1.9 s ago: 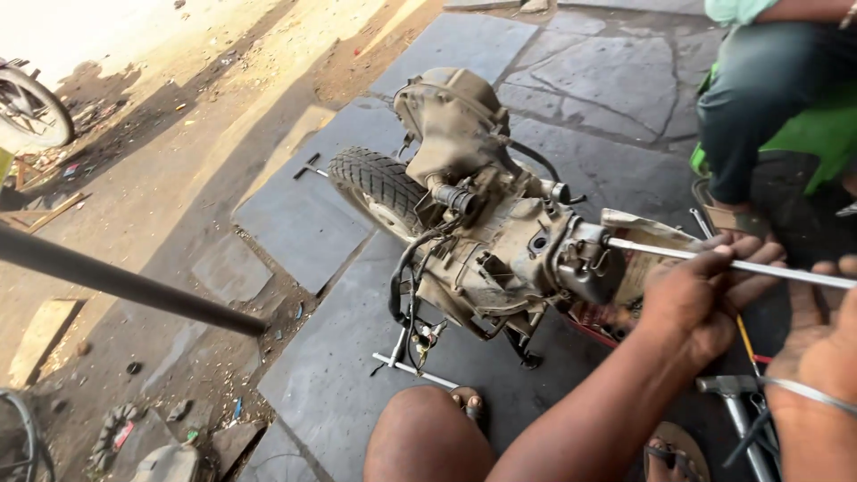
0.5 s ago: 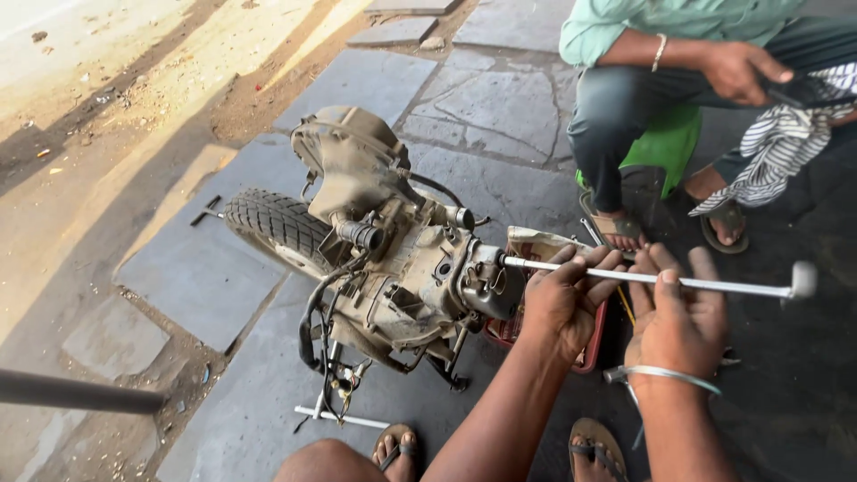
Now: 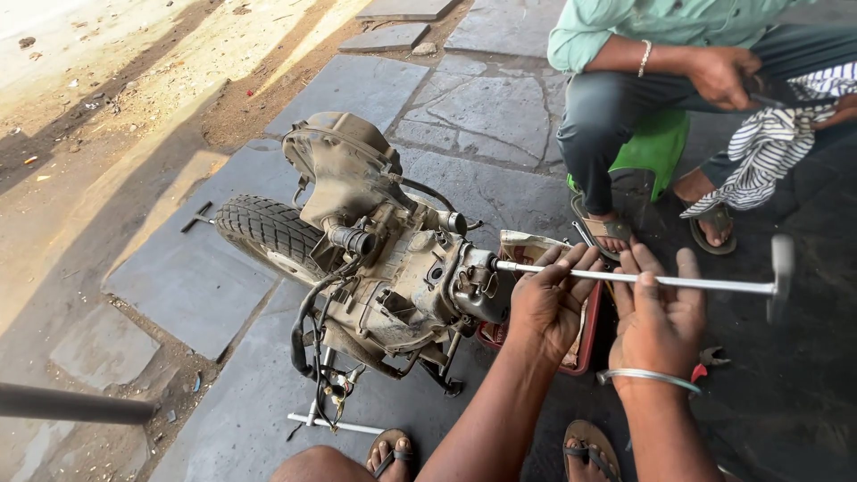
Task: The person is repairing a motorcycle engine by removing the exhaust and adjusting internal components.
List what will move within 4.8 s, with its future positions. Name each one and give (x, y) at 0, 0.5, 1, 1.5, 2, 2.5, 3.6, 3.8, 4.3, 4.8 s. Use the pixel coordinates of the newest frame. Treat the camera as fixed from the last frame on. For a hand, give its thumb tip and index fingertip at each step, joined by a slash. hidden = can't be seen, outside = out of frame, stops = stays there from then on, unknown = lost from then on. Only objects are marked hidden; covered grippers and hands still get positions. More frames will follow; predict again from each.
silver T-handle socket wrench: (645, 278) (641, 281) (640, 281) (638, 283) (643, 282) (726, 307) outside stops
left hand: (561, 259)/(562, 243) (554, 263)/(560, 251) (557, 279)/(569, 289) (507, 288)/(499, 270) (512, 276)/(495, 259) (554, 334)/(554, 334) (440, 328)/(413, 248) (439, 340)/(415, 250) stops
right hand: (645, 276)/(679, 251) (649, 276)/(666, 257) (642, 273)/(660, 258) (624, 271)/(631, 260) (623, 268)/(627, 263) (801, 317)/(813, 308) (523, 309)/(538, 296) (477, 307)/(493, 255) (468, 330)/(483, 264) (454, 325)/(485, 267)

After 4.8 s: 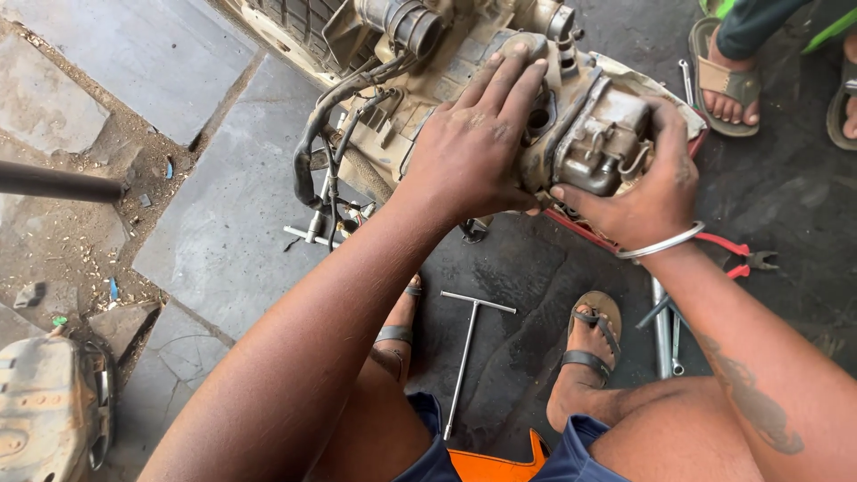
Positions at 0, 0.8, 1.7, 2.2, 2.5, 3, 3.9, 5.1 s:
metal valve cover: (605, 139) (665, 125) (650, 145) (660, 135) (664, 136) (669, 135) (683, 136) (795, 108)
left hand: (533, 210)/(535, 54) (528, 213)/(528, 51) (583, 97)/(600, 91) (591, 99)/(590, 88) (600, 96)/(605, 83) (602, 99)/(603, 93) (598, 95)/(590, 96) (602, 105)/(595, 97)
right hand: (556, 189)/(647, 106) (656, 190)/(648, 77) (665, 195)/(642, 92) (677, 179)/(653, 86) (681, 179)/(656, 90) (687, 178)/(663, 89) (691, 185)/(679, 93) (834, 124)/(819, 86)

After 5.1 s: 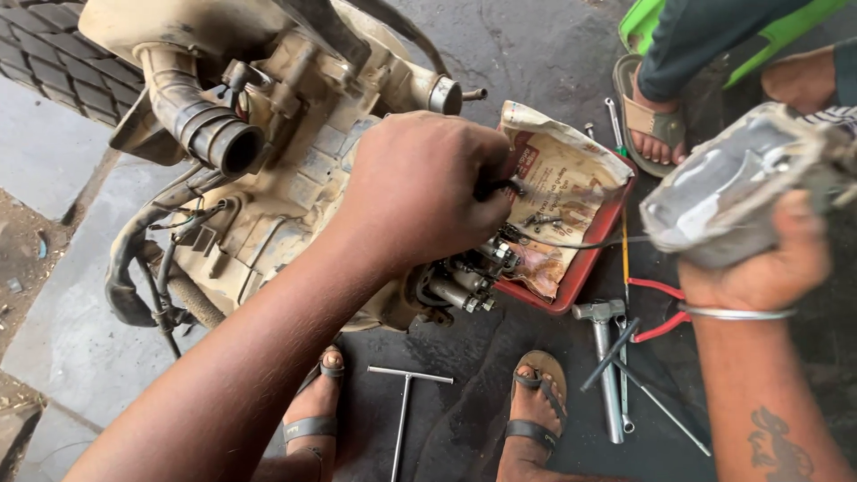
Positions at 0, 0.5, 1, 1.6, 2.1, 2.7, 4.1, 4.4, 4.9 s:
metal valve cover: (739, 185) (652, 315) (494, 360) (531, 337) stops
black rubber gasket: (549, 234) (519, 243) (534, 235) (553, 238) (529, 237) (517, 225) (582, 218) (587, 221) (594, 226)
left hand: (498, 195)/(489, 184) (502, 192)/(496, 181) (507, 193)/(502, 172) (512, 188)/(504, 166) (510, 184)/(507, 163) (504, 179)/(511, 157) (513, 186)/(508, 167) (517, 188)/(511, 171) (519, 190)/(515, 174)
right hand: (789, 206)/(773, 143) (711, 316)/(644, 278) (494, 340)/(499, 342) (526, 213)/(511, 177) (517, 208)/(511, 176) (522, 205)/(514, 174) (517, 199)/(507, 190) (518, 204)/(512, 192) (531, 205)/(521, 190)

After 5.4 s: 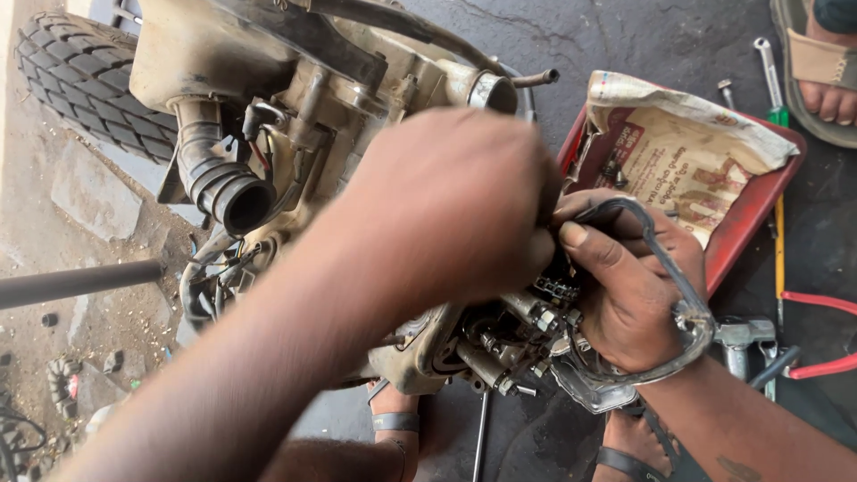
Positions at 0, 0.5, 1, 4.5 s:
black rubber gasket: (656, 284) (673, 282) (622, 254) (645, 228)
yellow screwdriver with green handle: (779, 244) (779, 244) (742, 221) hidden
left hand: (522, 232)/(516, 225) (531, 237)/(513, 218) (517, 216)/(504, 214) (544, 208)/(536, 185)
right hand: (577, 234)/(570, 207) (595, 225)/(583, 202) (729, 259)/(742, 253) unknown

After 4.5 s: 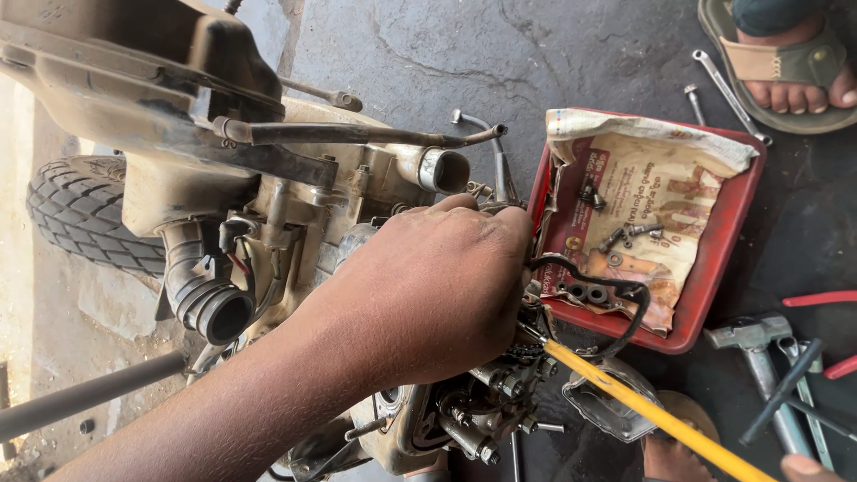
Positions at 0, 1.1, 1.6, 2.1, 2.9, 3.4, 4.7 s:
black rubber gasket: (596, 297) (582, 287) (587, 297) (570, 312) (555, 320) (546, 322) hidden
yellow screwdriver with green handle: hidden hidden (616, 413) (716, 421) (666, 387) (666, 400) (826, 464)
left hand: (498, 288)/(486, 267) (505, 260)/(484, 243) (493, 266)/(488, 252) (489, 274)/(486, 282) (466, 299)/(456, 300) (430, 278)/(428, 290) outside

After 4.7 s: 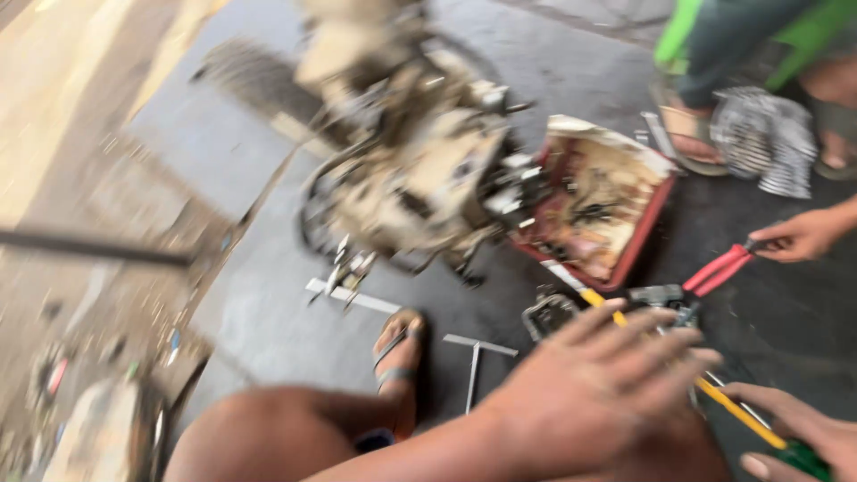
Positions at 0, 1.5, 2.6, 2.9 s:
yellow screwdriver with green handle: (696, 380) (280, 365) (382, 310) (381, 314)
left hand: (652, 403)/(687, 357) (173, 351)/(229, 373) (380, 283)/(374, 239) (377, 282)/(369, 236)
right hand: (729, 451)/(717, 382) (372, 447)/(369, 419) (368, 393)/(373, 381) (370, 387)/(375, 390)

